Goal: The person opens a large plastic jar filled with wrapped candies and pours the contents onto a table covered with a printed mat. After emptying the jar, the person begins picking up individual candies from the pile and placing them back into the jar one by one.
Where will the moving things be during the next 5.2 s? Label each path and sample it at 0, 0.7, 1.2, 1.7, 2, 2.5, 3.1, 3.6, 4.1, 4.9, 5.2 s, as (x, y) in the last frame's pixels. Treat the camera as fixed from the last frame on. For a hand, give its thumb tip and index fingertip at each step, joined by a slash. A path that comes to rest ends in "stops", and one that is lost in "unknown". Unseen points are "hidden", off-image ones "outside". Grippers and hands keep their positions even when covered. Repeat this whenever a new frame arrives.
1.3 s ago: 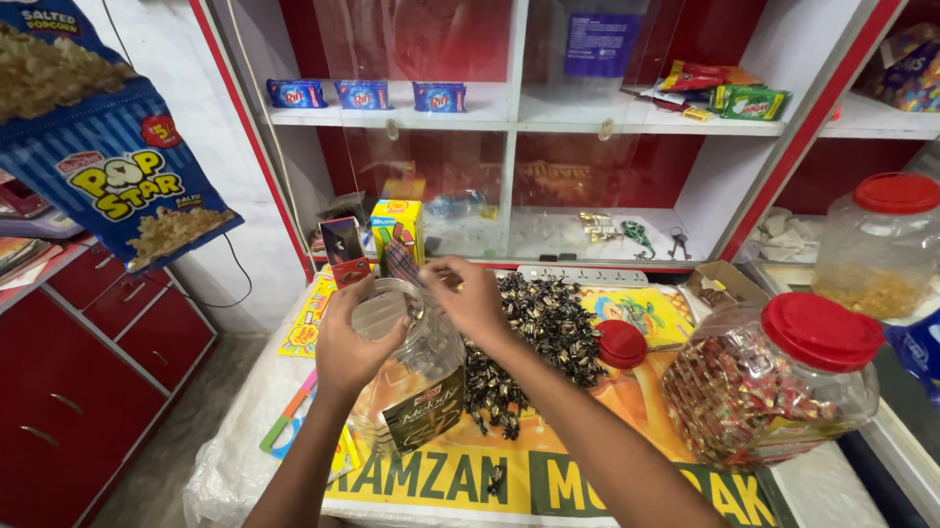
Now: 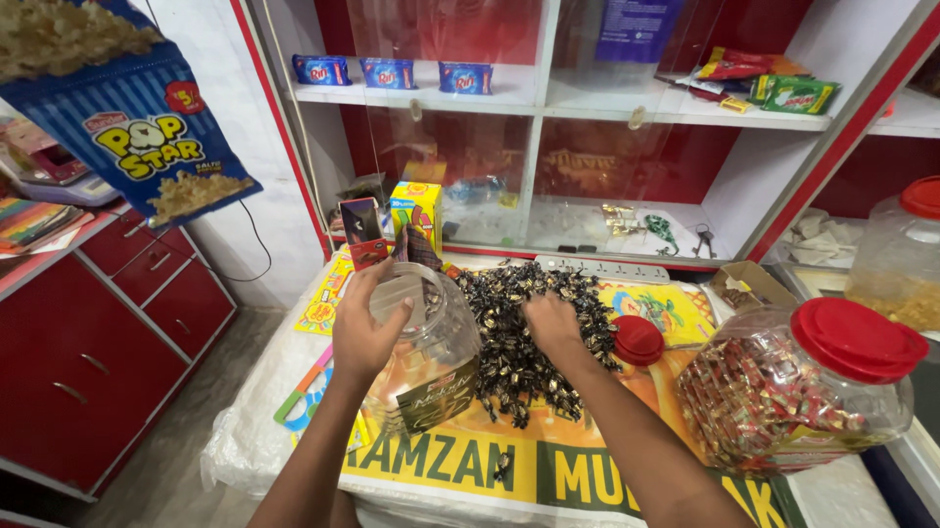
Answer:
left hand: (407, 303)/(389, 262) (413, 306)/(390, 262) (415, 304)/(394, 263) (414, 307)/(393, 265) (414, 304)/(393, 263) (411, 305)/(389, 261) (393, 289)/(392, 267) (391, 295)/(388, 264) (396, 296)/(391, 266) stops
right hand: (542, 316)/(531, 314) (433, 290)/(435, 273) (498, 305)/(505, 297) (530, 336)/(534, 309) (536, 367)/(527, 344) (537, 346)/(529, 338) (412, 301)/(414, 284) (414, 311)/(412, 294) (420, 321)/(420, 286) (412, 316)/(419, 296) (414, 315)/(420, 296)

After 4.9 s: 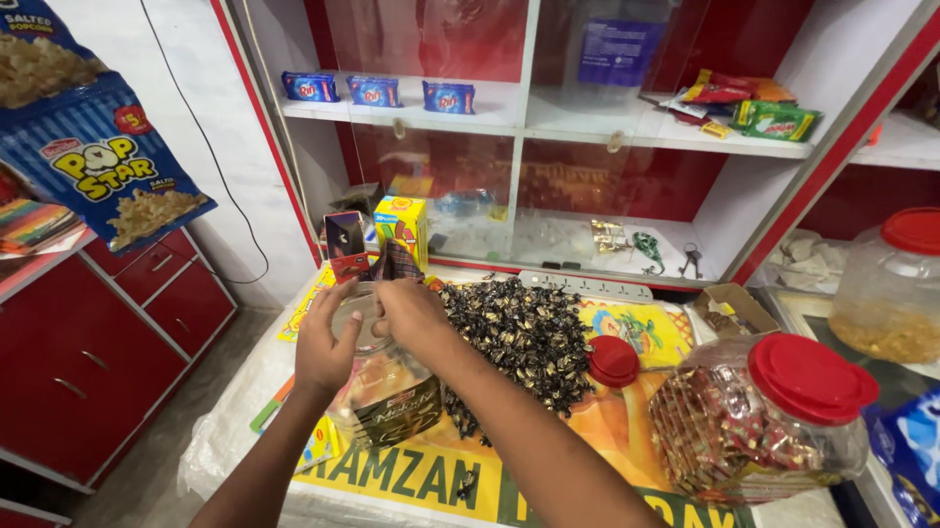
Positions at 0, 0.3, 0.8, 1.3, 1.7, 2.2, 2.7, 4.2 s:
right hand: (376, 330)/(384, 310) (377, 329)/(384, 310) (377, 322)/(384, 307) (376, 304)/(381, 312) (383, 323)/(386, 305) stops

